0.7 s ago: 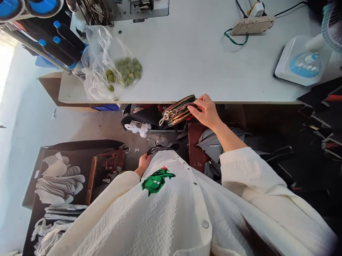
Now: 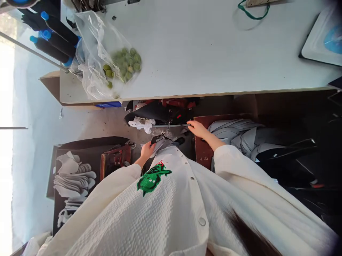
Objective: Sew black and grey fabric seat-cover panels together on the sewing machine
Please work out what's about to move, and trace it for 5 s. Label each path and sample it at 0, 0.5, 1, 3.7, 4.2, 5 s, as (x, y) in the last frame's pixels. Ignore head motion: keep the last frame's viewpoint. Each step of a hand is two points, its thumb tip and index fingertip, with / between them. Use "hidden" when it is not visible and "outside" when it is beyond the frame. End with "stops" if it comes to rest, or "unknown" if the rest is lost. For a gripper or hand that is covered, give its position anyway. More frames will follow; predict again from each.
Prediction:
black and grey fabric piece: (163, 143) (183, 139) (202, 169) (212, 138) (247, 113) (206, 133)
left hand: (155, 144)/(155, 146) (183, 138)/(180, 139) (200, 188)/(196, 175) (197, 139)/(200, 138) (183, 133)/(184, 132) (176, 147)/(177, 143)
right hand: (190, 128)/(187, 124) (196, 150)/(200, 140) (211, 142)/(210, 125) unknown

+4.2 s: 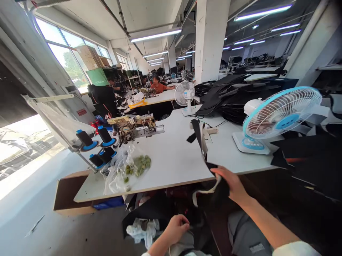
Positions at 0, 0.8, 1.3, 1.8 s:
black and grey fabric piece: (214, 186) (215, 230) hidden hidden
left hand: (188, 230)/(189, 228) outside/(185, 254) outside outside
right hand: (219, 181)/(212, 173) (217, 224)/(216, 219) (182, 217)/(184, 207) outside

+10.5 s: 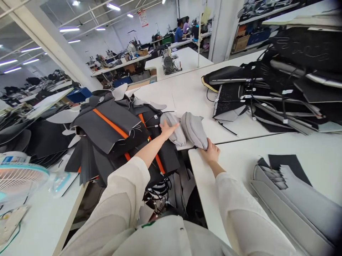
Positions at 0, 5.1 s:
left hand: (178, 125)/(164, 121) (171, 245)/(171, 238)

